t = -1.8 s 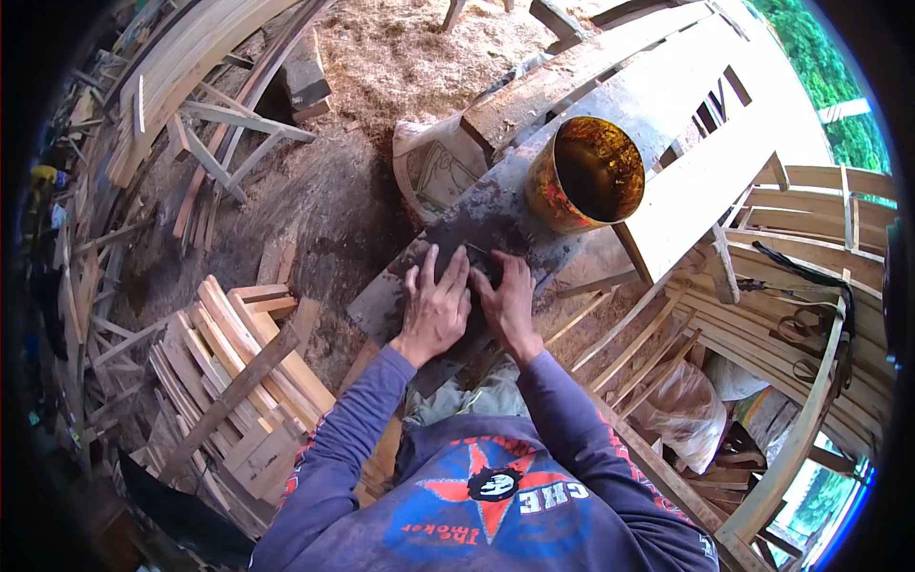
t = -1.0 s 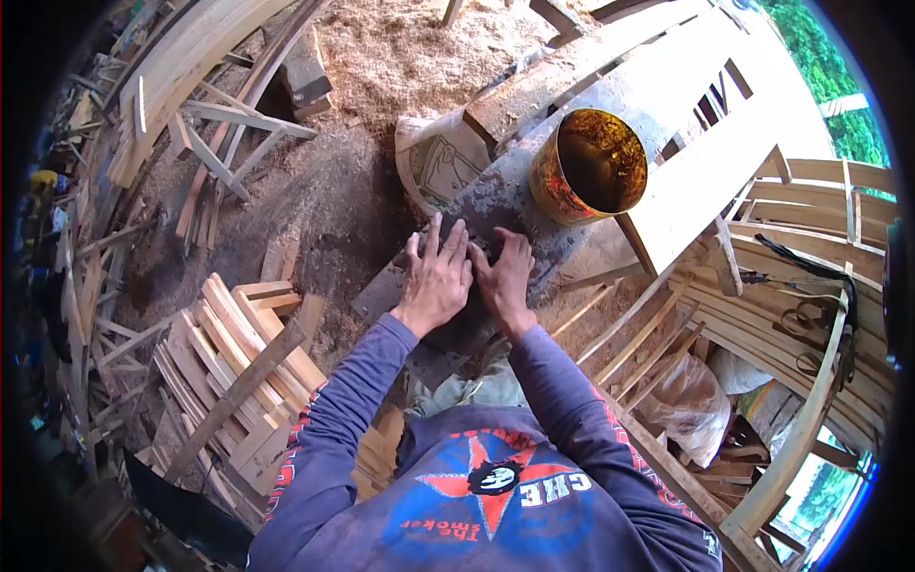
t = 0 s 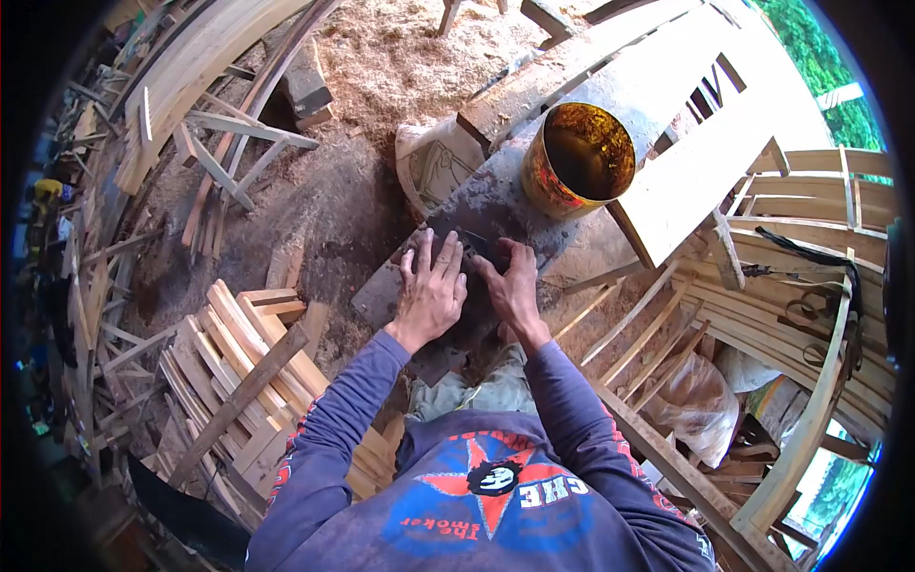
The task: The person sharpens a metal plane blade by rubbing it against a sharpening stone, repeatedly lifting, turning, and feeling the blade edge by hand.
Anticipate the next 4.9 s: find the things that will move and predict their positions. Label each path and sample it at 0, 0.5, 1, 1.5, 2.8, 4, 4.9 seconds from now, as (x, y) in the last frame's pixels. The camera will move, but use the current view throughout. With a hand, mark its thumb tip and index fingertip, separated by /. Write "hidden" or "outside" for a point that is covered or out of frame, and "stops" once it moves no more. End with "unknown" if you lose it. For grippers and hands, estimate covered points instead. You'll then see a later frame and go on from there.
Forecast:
small slotted metal plane blade: (469, 257) (473, 250) (473, 252) (473, 253) (480, 332) (504, 355) (469, 348)
right hand: (478, 261)/(504, 240) (472, 254)/(497, 238) (476, 269)/(499, 247) (474, 251)/(491, 231) (534, 304)/(486, 334) (522, 343)/(498, 337) (479, 349)/(466, 352)

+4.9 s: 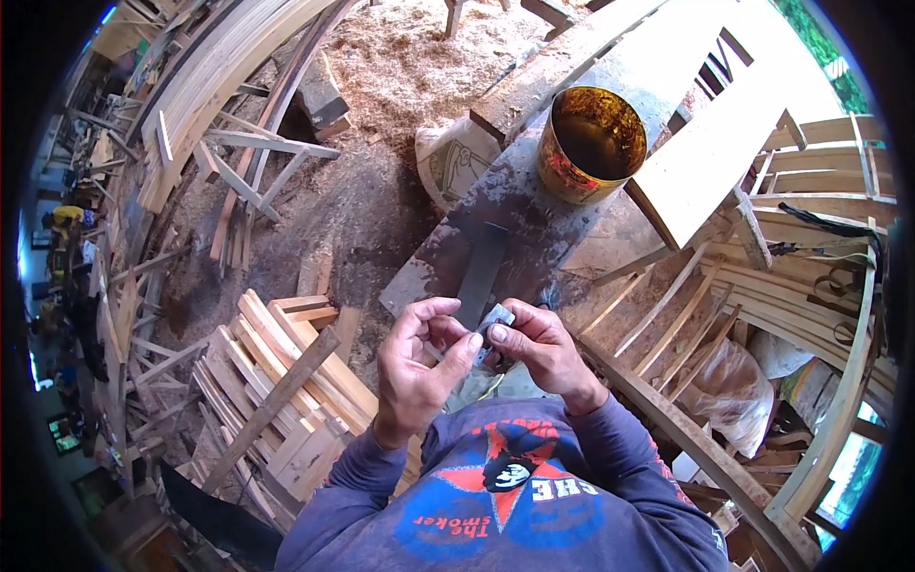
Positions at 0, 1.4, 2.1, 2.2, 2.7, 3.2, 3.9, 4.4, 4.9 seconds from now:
small slotted metal plane blade: (489, 330) (489, 340) (497, 236) (503, 236) (501, 241) (495, 241) (493, 237) (490, 238) (501, 259)
left hand: (473, 342)/(453, 302) (465, 343)/(468, 334) (484, 228)/(461, 207) (492, 230)/(462, 203) (493, 243)/(465, 204) (484, 241)/(459, 190) (484, 236)/(458, 183) (479, 239)/(465, 213) (500, 274)/(490, 246)
right hand: (498, 330)/(487, 335) (515, 313)/(484, 325) (506, 239)/(514, 223) (504, 244)/(515, 227) (501, 249)/(521, 232) (491, 247)/(518, 228) (490, 245)/(519, 220) (494, 252)/(516, 229) (505, 269)/(522, 250)

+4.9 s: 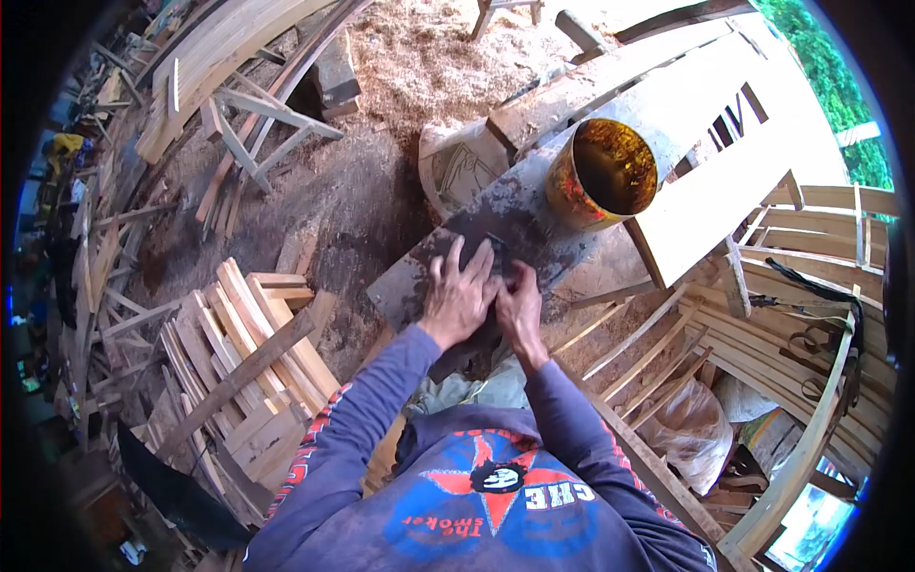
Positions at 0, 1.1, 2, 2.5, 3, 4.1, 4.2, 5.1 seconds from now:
small slotted metal plane blade: (496, 272) (498, 267) (490, 249) (485, 250) (488, 255) (480, 328) (476, 323) (467, 327)
left hand: (494, 286)/(488, 257) (491, 286)/(487, 260) (482, 262)/(481, 236) (467, 278)/(471, 250) (448, 260)/(445, 238) (462, 332)/(460, 332) (458, 332)/(455, 329) (444, 342)/(437, 337)
right hand: (499, 281)/(517, 266) (497, 280)/(519, 261) (487, 252)/(510, 226) (485, 259)/(511, 235) (487, 263)/(516, 240) (496, 337)/(490, 331) (494, 327)/(487, 327) (482, 328)/(477, 327)

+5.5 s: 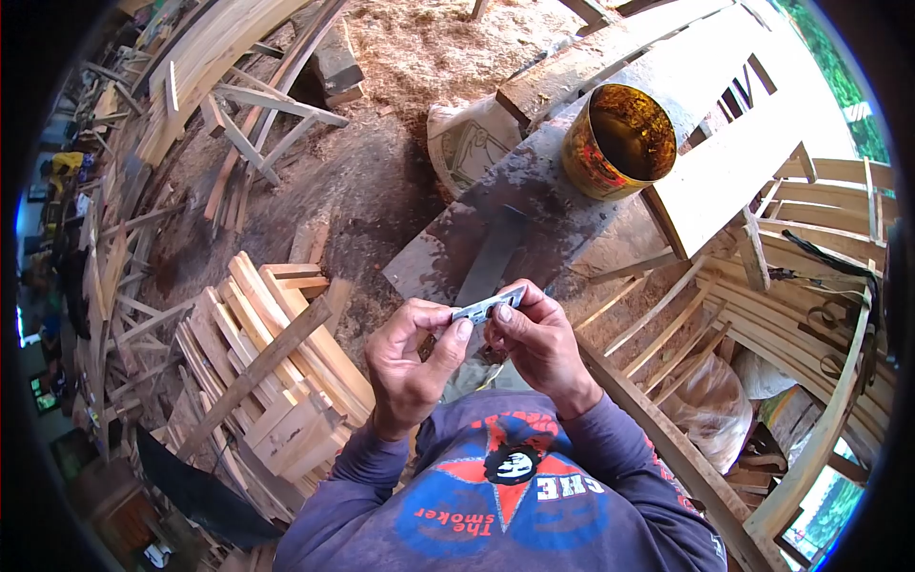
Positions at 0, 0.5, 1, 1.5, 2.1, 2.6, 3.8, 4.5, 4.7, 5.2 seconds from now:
small slotted metal plane blade: (488, 306) (503, 317) (497, 331) (509, 325) (520, 322) (526, 348) (492, 339) (512, 239) stops
left hand: (462, 329)/(453, 317) (476, 334)/(466, 320) (484, 358)/(475, 344) (472, 345)/(466, 339) (498, 345)/(492, 335) (517, 378)/(508, 368) (485, 380)/(483, 364) (504, 282)/(502, 247) (501, 288)/(506, 255) (502, 287)/(508, 255)
right hand: (503, 309)/(501, 303) (515, 323)/(512, 311) (509, 328)/(500, 309) (522, 328)/(518, 317) (522, 330)/(518, 321) (529, 361)/(523, 340) (496, 341)/(481, 314) (517, 236)/(529, 225) stops

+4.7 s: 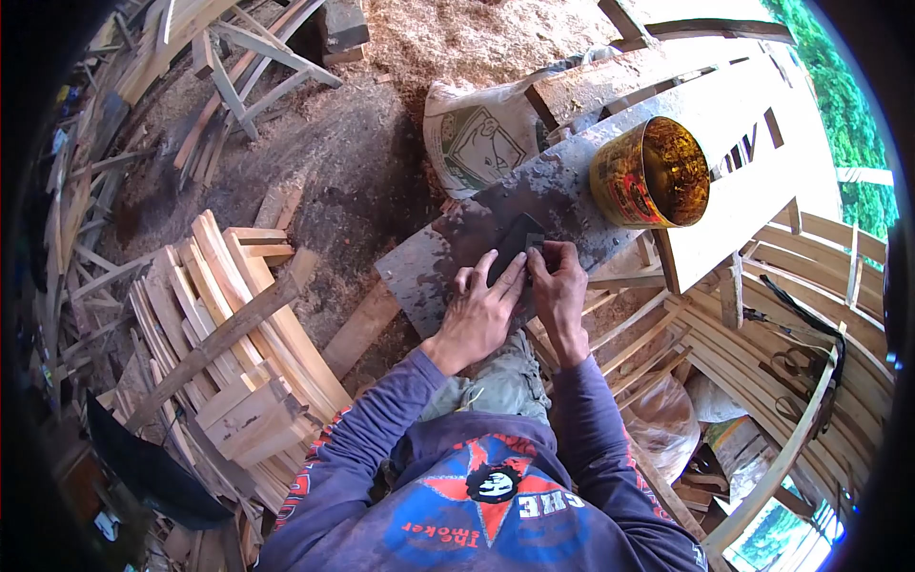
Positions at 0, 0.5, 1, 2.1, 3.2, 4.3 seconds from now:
small slotted metal plane blade: (530, 253) (529, 251) (527, 240) (527, 222) (539, 243) (530, 208)
left hand: (510, 305)/(521, 271) (510, 303)/(522, 270) (510, 290)/(523, 253) (513, 259)/(516, 222) (504, 245)/(507, 222) (511, 259)/(521, 224)
right hand: (534, 249)/(547, 244) (534, 245)/(543, 246) (535, 228)/(542, 229) (533, 203)/(543, 199) (543, 258)/(544, 247) (531, 230)/(539, 230)

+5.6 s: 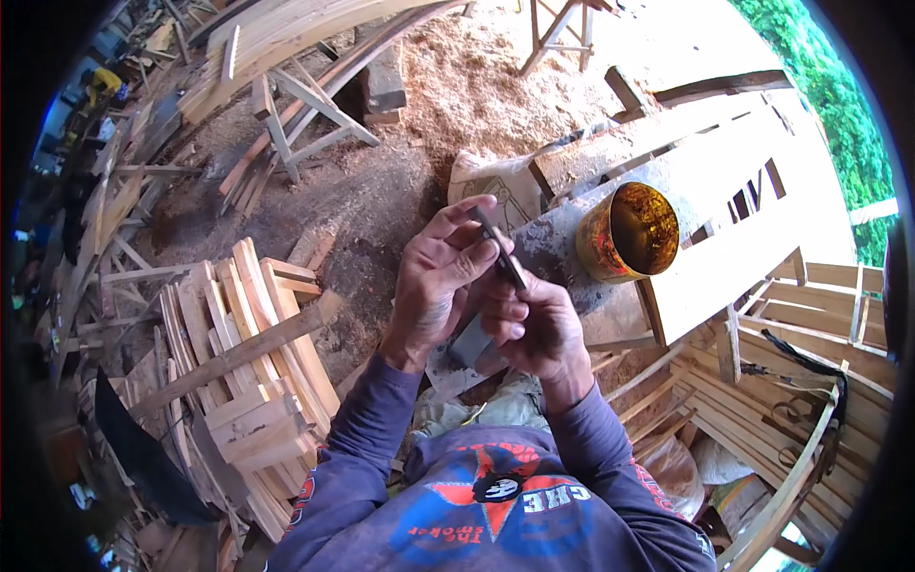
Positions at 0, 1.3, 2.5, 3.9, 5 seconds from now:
small slotted metal plane blade: (499, 247) (449, 411) (492, 338) (628, 313) (735, 248)
left hand: (489, 247)/(490, 199) (453, 437)/(427, 392) (513, 417)/(500, 293) (645, 319)/(639, 270) (747, 237)/(721, 222)
right hand: (524, 265)/(503, 258) (473, 442)/(478, 430) (516, 364)/(501, 368) (633, 341)/(605, 302) (743, 269)/(734, 275)

